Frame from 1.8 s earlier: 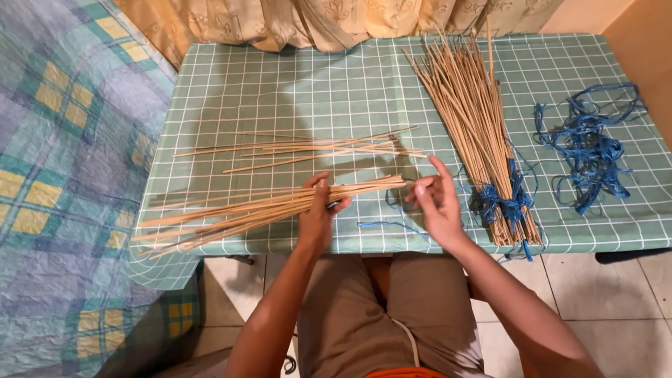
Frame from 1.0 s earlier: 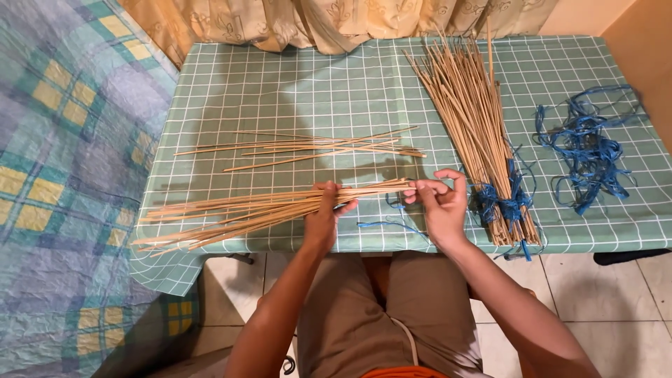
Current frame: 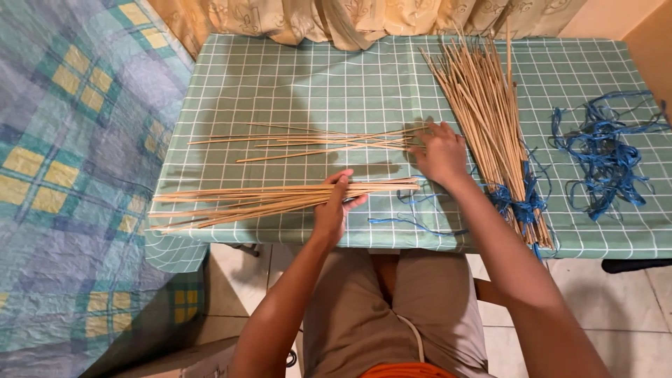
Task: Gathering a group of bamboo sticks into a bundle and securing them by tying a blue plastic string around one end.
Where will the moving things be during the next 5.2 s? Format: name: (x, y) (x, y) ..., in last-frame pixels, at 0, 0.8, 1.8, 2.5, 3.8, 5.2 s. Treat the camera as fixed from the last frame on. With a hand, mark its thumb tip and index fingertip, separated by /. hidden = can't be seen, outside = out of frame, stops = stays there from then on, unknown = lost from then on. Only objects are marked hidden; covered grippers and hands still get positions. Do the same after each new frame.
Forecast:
few thin bamboo sticks: (336, 140) (347, 149) hidden hidden hidden hidden
left hand: (342, 178)/(348, 172) (344, 180)/(350, 175) (353, 188)/(358, 184) (343, 180)/(349, 177) (348, 183)/(360, 189) (346, 180)/(352, 164)
right hand: (412, 150)/(414, 137) (456, 149)/(455, 147) (414, 186)/(418, 164) (437, 184)/(439, 169) (419, 194)/(416, 188) (409, 149)/(411, 148)

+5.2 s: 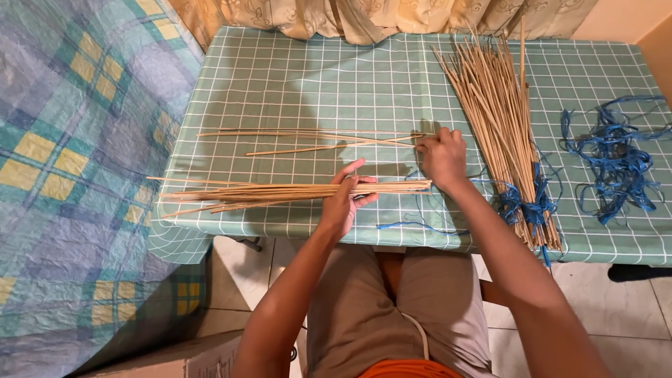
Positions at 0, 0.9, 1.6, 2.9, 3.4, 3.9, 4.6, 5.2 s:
few thin bamboo sticks: (317, 134) (284, 172) hidden hidden hidden hidden hidden hidden
left hand: (355, 176)/(361, 160) (360, 174)/(358, 152) (349, 171)/(362, 171) (350, 170)/(355, 171) (355, 173)/(364, 173) (357, 176)/(364, 177) (360, 176)/(365, 176) (366, 184)/(376, 185)
right hand: (418, 148)/(420, 146) (420, 178)/(415, 179) (443, 170)/(460, 142) (447, 176)/(445, 166) (447, 182)/(435, 178) (442, 189)/(432, 177) (434, 195)/(422, 181) (416, 202)/(416, 193)

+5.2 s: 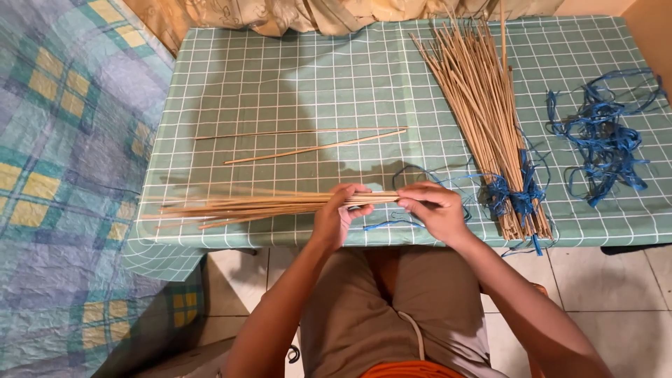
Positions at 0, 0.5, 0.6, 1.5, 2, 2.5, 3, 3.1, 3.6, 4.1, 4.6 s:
bundle of bamboo sticks: (278, 205) (279, 207) (277, 206) (273, 202) (275, 198) (278, 203) (278, 204) (278, 203) (273, 196) (271, 199) (274, 182)
pair of thin bamboo sticks: (312, 145) (312, 145) (312, 145) (313, 122) (291, 187) hidden hidden hidden hidden hidden hidden
blue plastic string: hidden hidden hidden hidden hidden hidden hidden hidden hidden (591, 114) (538, 35)
left hand: (349, 187)/(359, 186) (352, 192)/(353, 166) (348, 189)/(353, 172) (333, 182)/(338, 167) (340, 180)/(343, 178) (338, 178)/(341, 187) (338, 180)/(342, 193) (337, 179)/(341, 192) (324, 177)/(323, 185) (310, 177)/(313, 189) (359, 181)/(356, 196)
right hand: (400, 203)/(400, 194) (398, 202)/(398, 194) (398, 192)/(397, 187) (412, 125)/(413, 128) (425, 178)/(418, 177) (436, 176)/(433, 167) (423, 194)/(414, 190) (424, 193)/(416, 190) (531, 129)/(531, 127) (592, 116)/(586, 119) (552, 45)/(550, 52)

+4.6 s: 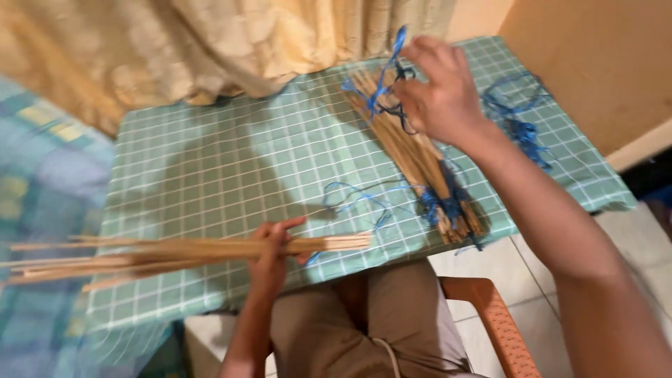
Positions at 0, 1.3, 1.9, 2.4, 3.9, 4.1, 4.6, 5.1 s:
bundle of bamboo sticks: (194, 252) (157, 260) (134, 323) (136, 324) (247, 270) (244, 272) (193, 297) (168, 304)
blue plastic string: (386, 79) (313, 201) (299, 227) (304, 228) (299, 240) (298, 245) (294, 262) (310, 263)
left hand: (281, 229)/(283, 243) (256, 244)/(268, 241) (205, 255)/(219, 243) (201, 259)/(213, 247) (281, 242)/(306, 230) (280, 245)/(304, 238) (261, 240)/(276, 242) (249, 249)/(267, 259)
right hand: (400, 84)/(400, 89) (385, 128)/(381, 107) (318, 263)/(315, 236) (321, 228)/(316, 223) (310, 252)/(305, 241) (309, 256)/(305, 246) (313, 273)/(303, 271) (358, 261)/(357, 258)

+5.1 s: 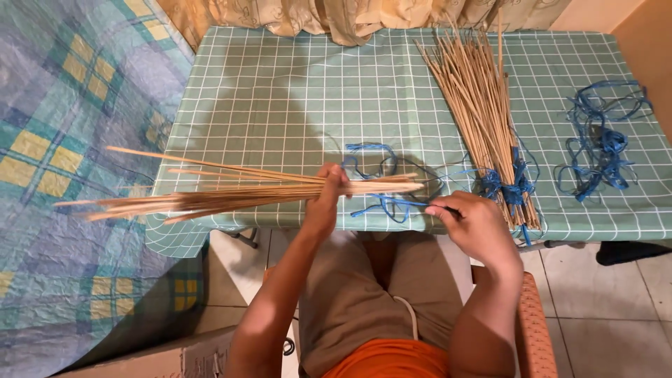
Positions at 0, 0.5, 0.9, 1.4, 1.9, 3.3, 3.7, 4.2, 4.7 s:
bundle of bamboo sticks: (254, 192) (233, 193) (246, 193) (240, 176) (221, 191) (225, 201) (190, 192) (194, 154) (200, 173)
blue plastic string: (384, 197) (394, 193) (391, 176) (378, 176) (371, 157) (371, 198) (315, 134) (353, 140) (358, 166)
left hand: (333, 167)/(345, 182) (339, 172)/(332, 137) (338, 165)/(349, 183) (353, 153)/(359, 171) (349, 140)/(350, 156) (310, 180)/(322, 209) (284, 125)/(294, 146) (304, 119)/(314, 132) (309, 138)/(319, 162)
right hand: (431, 209)/(430, 206) (493, 204)/(475, 201) (421, 148)/(414, 148) (405, 194)/(402, 201) (409, 185)/(407, 190) (413, 163)/(398, 152) (401, 215)/(428, 213) (380, 234)/(387, 236) (396, 208)/(405, 210)

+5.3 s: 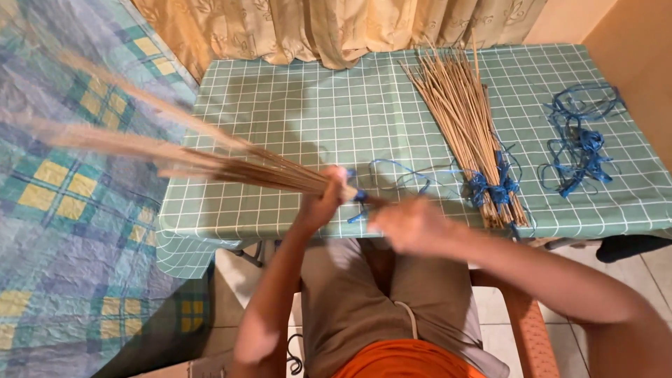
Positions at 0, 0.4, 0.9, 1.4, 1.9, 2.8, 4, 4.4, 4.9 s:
bundle of bamboo sticks: (229, 166) (221, 199) (223, 200) (234, 200) (251, 201) (258, 201) (286, 194) (281, 202) (264, 201)
blue plastic string: (360, 195) (371, 184) (373, 195) (369, 198) (383, 213) (381, 221) (389, 221) (392, 222) (368, 207)
left hand: (340, 173)/(341, 188) (350, 173)/(350, 183) (349, 184)/(347, 201) (331, 177)/(339, 200) (355, 190)/(357, 213) (360, 206)/(364, 196) (373, 201)/(367, 191) (361, 217)/(372, 186) (344, 194)/(345, 184)
right hand: (372, 229)/(376, 229) (384, 218)/(386, 217) (394, 208)/(398, 209) (383, 231)/(384, 233) (395, 201)/(390, 205) (393, 212)/(390, 211) (400, 213)/(398, 212) (402, 213)/(400, 215) (377, 195)/(375, 196)

